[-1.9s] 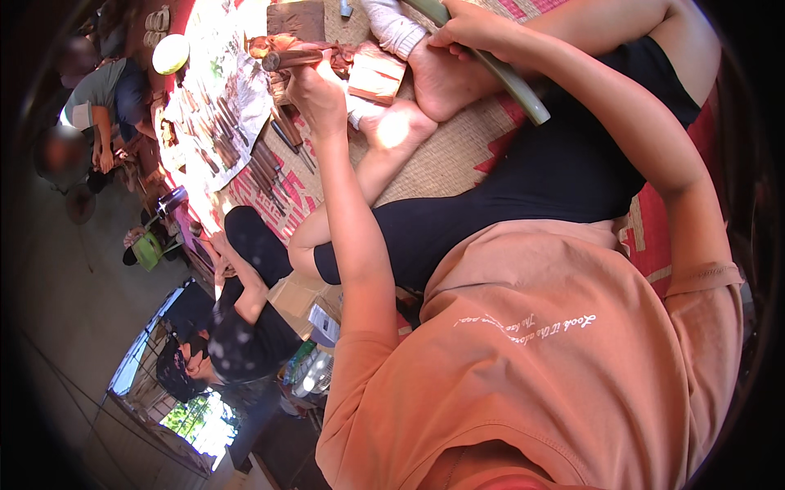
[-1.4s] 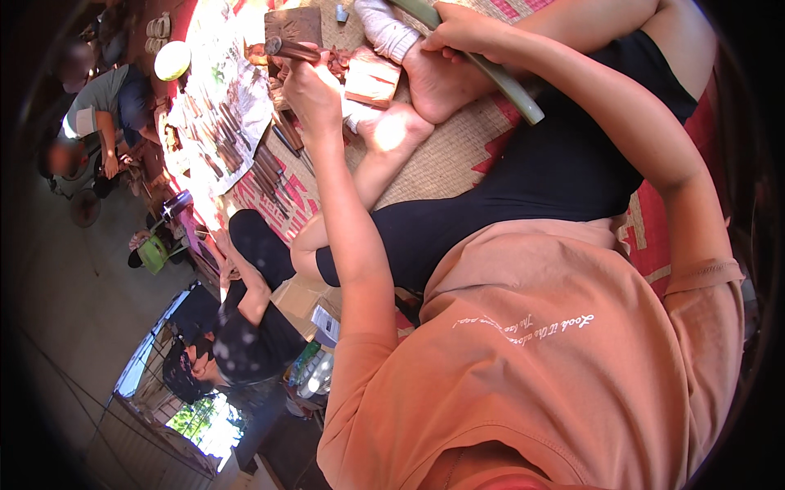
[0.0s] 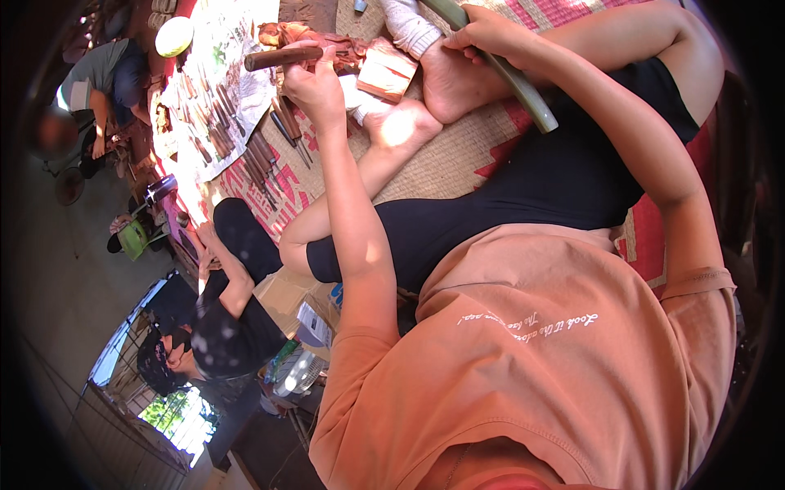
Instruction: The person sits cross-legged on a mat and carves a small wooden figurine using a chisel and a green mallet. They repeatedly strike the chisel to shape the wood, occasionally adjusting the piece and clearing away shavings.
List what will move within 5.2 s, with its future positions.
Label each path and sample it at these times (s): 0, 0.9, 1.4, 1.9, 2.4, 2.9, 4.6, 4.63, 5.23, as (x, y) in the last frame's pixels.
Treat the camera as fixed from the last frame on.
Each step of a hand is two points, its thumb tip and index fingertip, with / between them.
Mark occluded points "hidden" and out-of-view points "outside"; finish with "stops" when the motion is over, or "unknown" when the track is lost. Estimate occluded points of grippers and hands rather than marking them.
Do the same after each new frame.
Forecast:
chisel with dark reddish-brown handle: (292, 55) (285, 54) (270, 72) (293, 65) (289, 61) (286, 63) (291, 125) stops
long green mallet stick: (491, 55) (490, 53) (491, 53) (492, 51) (493, 51) (492, 50) (487, 24) stops
left hand: (333, 47)/(317, 46) (326, 45)/(308, 42) (306, 53)/(287, 53) (332, 51)/(315, 49) (328, 46)/(312, 45) (324, 47)/(307, 47) (294, 134)/(281, 131) (291, 135)/(280, 133) (304, 140)/(302, 137)
right hand: (446, 41)/(456, 36) (444, 40)/(455, 33) (444, 40)/(451, 33) (443, 38)/(453, 34) (445, 39)/(453, 34) (446, 40)/(453, 35) (463, 29)/(469, 24) stops

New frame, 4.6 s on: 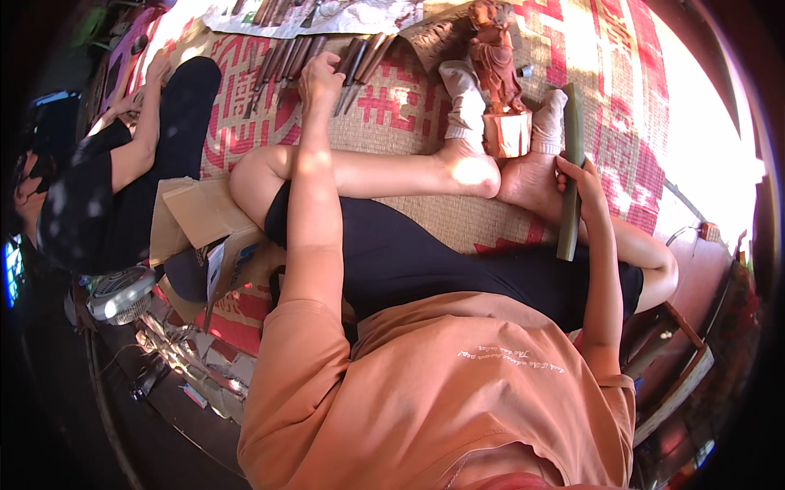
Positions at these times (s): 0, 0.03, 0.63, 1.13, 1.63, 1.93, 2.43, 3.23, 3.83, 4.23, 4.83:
chisel with brown wooden handle: (362, 67) (362, 67) (355, 67) (337, 37) (474, 41) (467, 39) (473, 33) (485, 34) (487, 35) (467, 36) (447, 54)
left hand: (341, 74)/(335, 60) (338, 72)/(332, 60) (346, 89)/(347, 84) (347, 70)/(344, 66) (489, 48)/(480, 40) (483, 45)/(464, 30) (490, 49)/(475, 26) (503, 51)/(488, 28) (495, 45)/(483, 22) (480, 42)/(466, 26) (461, 50)/(447, 43)

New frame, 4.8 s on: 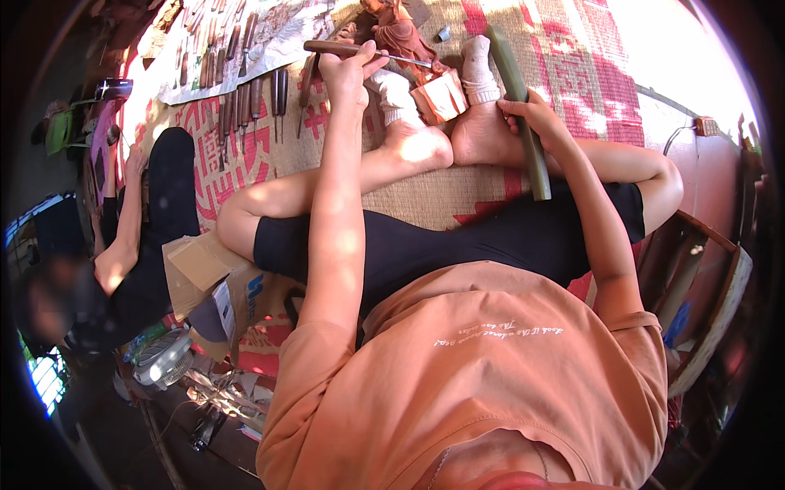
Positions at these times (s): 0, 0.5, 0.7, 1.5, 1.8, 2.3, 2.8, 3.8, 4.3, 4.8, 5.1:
chisel with brown wooden handle: (356, 51) (350, 42) (355, 37) (354, 58) (377, 70) (361, 48) (388, 18) (358, 24) (387, 15) (371, 23) (367, 13)
left hand: (370, 42)/(356, 41) (371, 36)/(349, 32) (376, 34)/(352, 26) (369, 51)/(355, 51) (369, 60)/(362, 63) (383, 41)/(358, 37) (403, 23)/(386, 9) (366, 18)/(357, 12) (401, 19)/(382, 4) (378, 14)/(373, 13) (382, 13)/(367, 4)

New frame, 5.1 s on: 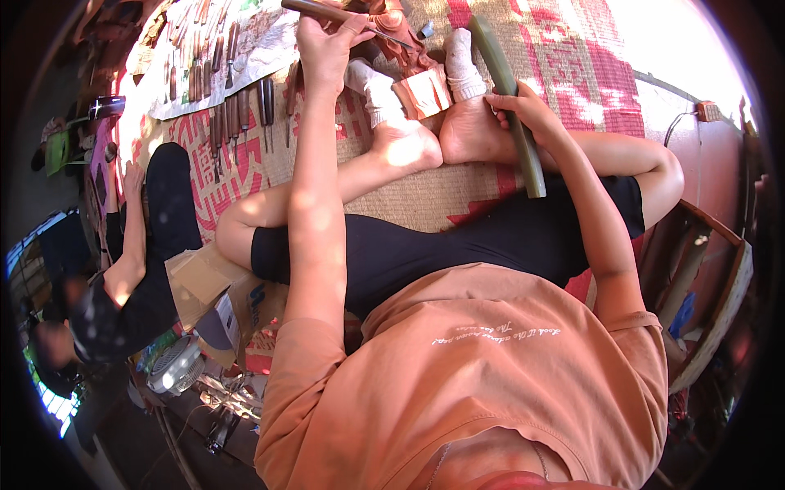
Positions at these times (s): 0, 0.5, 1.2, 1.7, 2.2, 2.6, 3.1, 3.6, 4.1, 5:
chisel with brown wooden handle: (342, 17) (386, 15) (377, 14) (354, 20) (349, 61) (340, 53) (339, 49) (345, 58) (321, 63) (425, 90)
left hand: (357, 16)/(341, 8) (401, 22)/(386, 4) (399, 14)/outside (373, 20)/(363, 17) (347, 52)/(346, 54) (363, 45)/(341, 42) (359, 40)/(339, 39) (363, 47)/(348, 50) (330, 48)/(318, 48) (420, 112)/(410, 79)

